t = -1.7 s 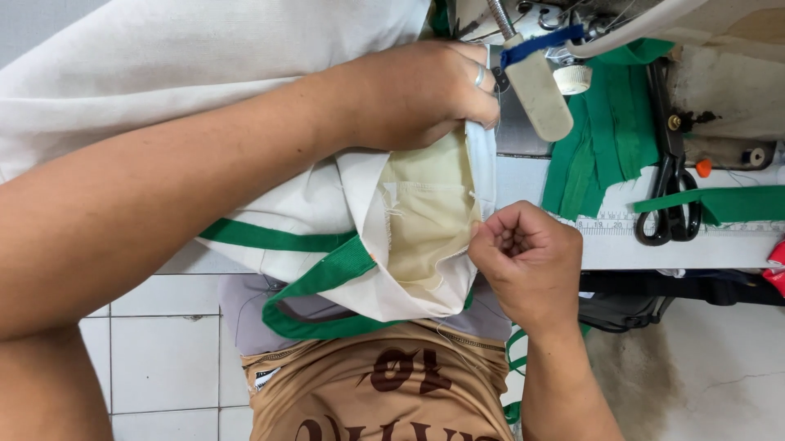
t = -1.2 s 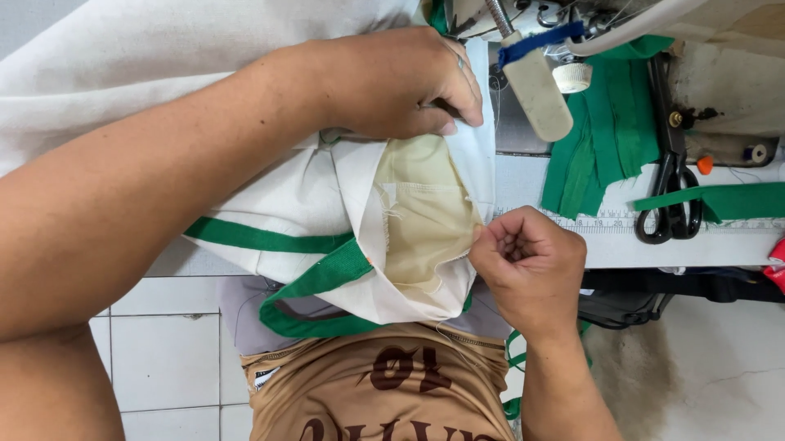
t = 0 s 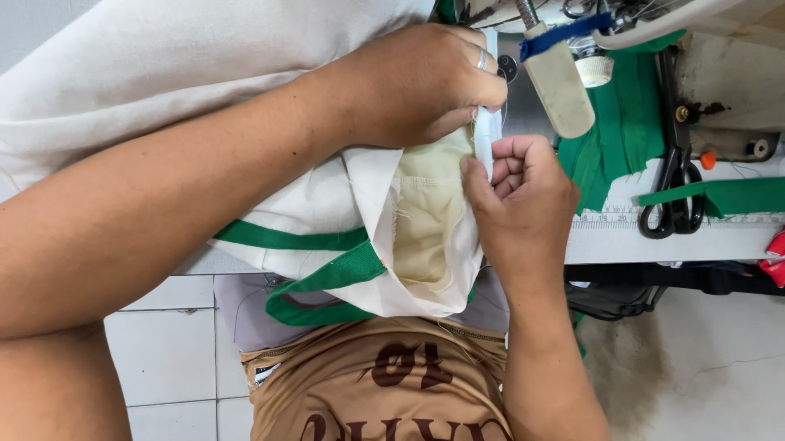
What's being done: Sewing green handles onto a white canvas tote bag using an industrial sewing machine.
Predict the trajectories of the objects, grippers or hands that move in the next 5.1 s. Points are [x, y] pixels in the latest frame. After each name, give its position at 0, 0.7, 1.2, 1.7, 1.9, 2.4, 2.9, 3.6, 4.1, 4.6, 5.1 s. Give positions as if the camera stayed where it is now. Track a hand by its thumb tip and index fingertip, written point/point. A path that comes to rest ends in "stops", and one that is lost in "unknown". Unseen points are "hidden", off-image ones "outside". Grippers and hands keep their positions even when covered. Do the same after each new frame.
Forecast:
white canvas tote bag with green handles: [350, 178] [344, 171] [343, 174] [347, 186] [316, 66] [289, 80] [300, 106] [280, 94] [272, 77] [259, 73] [250, 75]
left hand: [464, 110]/[457, 106] [467, 104]/[458, 115] [443, 90]/[443, 115] [443, 112]/[432, 135] [419, 192]/[410, 161] [415, 190]/[433, 146] [428, 189]/[459, 141] [416, 185]/[444, 147] [414, 166]/[436, 131] [415, 151]/[437, 114] [419, 146]/[437, 103]
right hand: [470, 159]/[489, 160] [501, 159]/[498, 158] [503, 162]/[501, 159] [470, 188]/[461, 172] [469, 195]/[457, 168] [458, 196]/[444, 173] [467, 162]/[472, 135] [462, 158]/[466, 112] [465, 142]/[466, 92] [465, 131]/[464, 75] [464, 121]/[468, 66]

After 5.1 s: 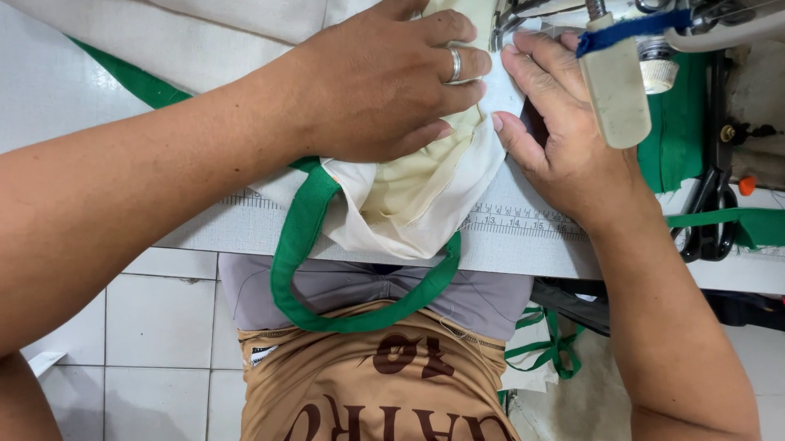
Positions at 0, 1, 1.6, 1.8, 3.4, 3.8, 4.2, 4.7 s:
white canvas tote bag with green handles: [276, 43] [275, 39] [393, 104] [396, 112] [327, 167] [318, 215] [317, 203] [317, 232]
left hand: [445, 136]/[469, 92] [453, 126]/[470, 78] [348, 195]/[377, 100] [303, 166]/[365, 138] [452, 266]/[438, 206] [481, 134]/[451, 152] [476, 95]/[457, 125] [479, 151]/[459, 146]
right hand: [496, 114]/[507, 55] [503, 99]/[515, 36] [522, 105]/[504, 67] [465, 233]/[434, 186] [638, 61]/[660, 43] [472, 209]/[510, 212] [498, 208]/[499, 210] [497, 218]/[487, 195]

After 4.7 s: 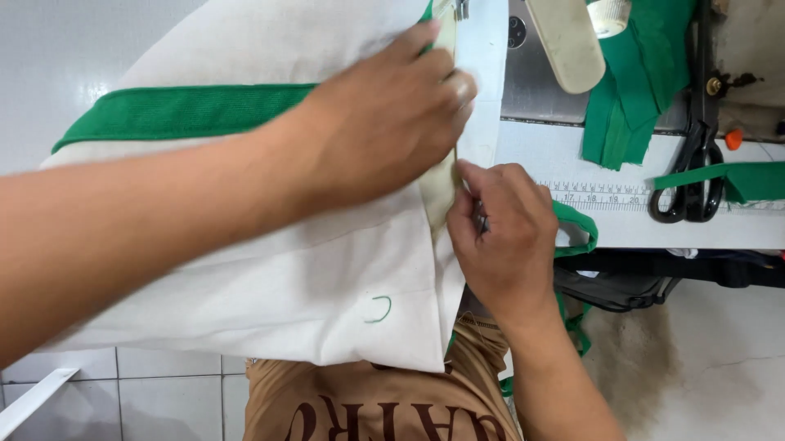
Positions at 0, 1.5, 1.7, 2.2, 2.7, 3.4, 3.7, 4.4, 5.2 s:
white canvas tote bag with green handles: [294, 220] [303, 226] [305, 222] [275, 177] [271, 178] [273, 227] [275, 223] [280, 203] [273, 187]
left hand: [448, 126]/[431, 124] [469, 129]/[455, 157] [471, 123]/[449, 144] [430, 173]/[427, 166] [436, 228]/[459, 128] [421, 204]/[436, 127] [419, 199]/[433, 124] [421, 182]/[437, 98] [414, 167]/[424, 101]
right hand: [473, 193]/[460, 171] [482, 211]/[502, 177] [481, 212]/[502, 179] [462, 242]/[446, 193] [480, 140]/[469, 114] [468, 133]/[467, 69] [468, 118]/[466, 50] [471, 97]/[467, 31] [471, 82]/[471, 17]

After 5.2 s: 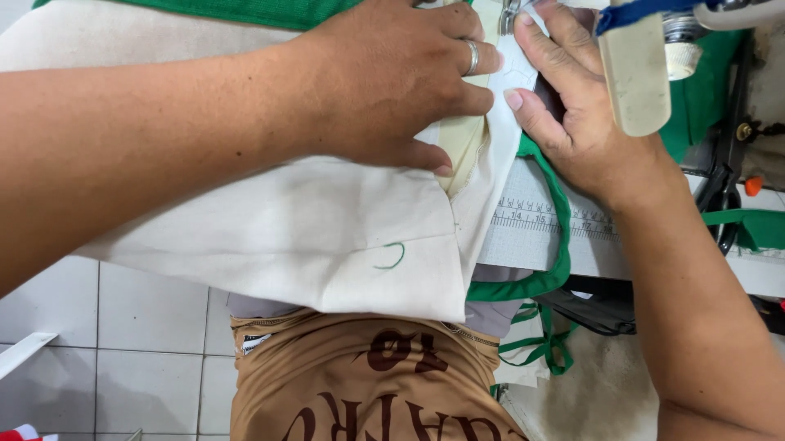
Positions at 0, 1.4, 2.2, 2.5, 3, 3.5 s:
white canvas tote bag with green handles: [294, 178] [236, 100] [242, 186] [235, 194] [165, 185] [149, 196]
black tailor's scissors: [729, 172] [729, 172] [748, 165] [737, 183] [651, 243] [494, 148]
left hand: [444, 173]/[462, 107] [338, 59]/outside [332, 159]/[366, 86] [329, 162]/[361, 92] [315, 163]/[347, 95] [314, 176]/[347, 113]
right hand: [514, 93]/[523, 25] outside [746, 264]/outside [714, 278]/[740, 263] [637, 328]/[660, 299] [504, 239]/[541, 209]

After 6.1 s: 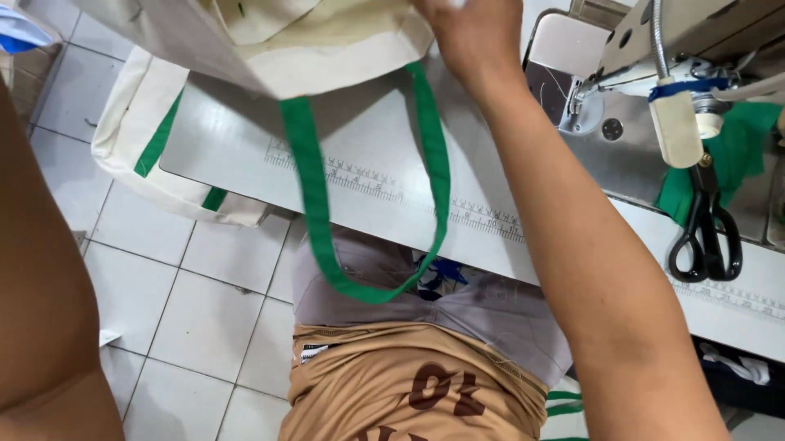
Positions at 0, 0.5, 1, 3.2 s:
white canvas tote bag with green handles: [294, 37] [292, 14] [317, 38] [257, 122]

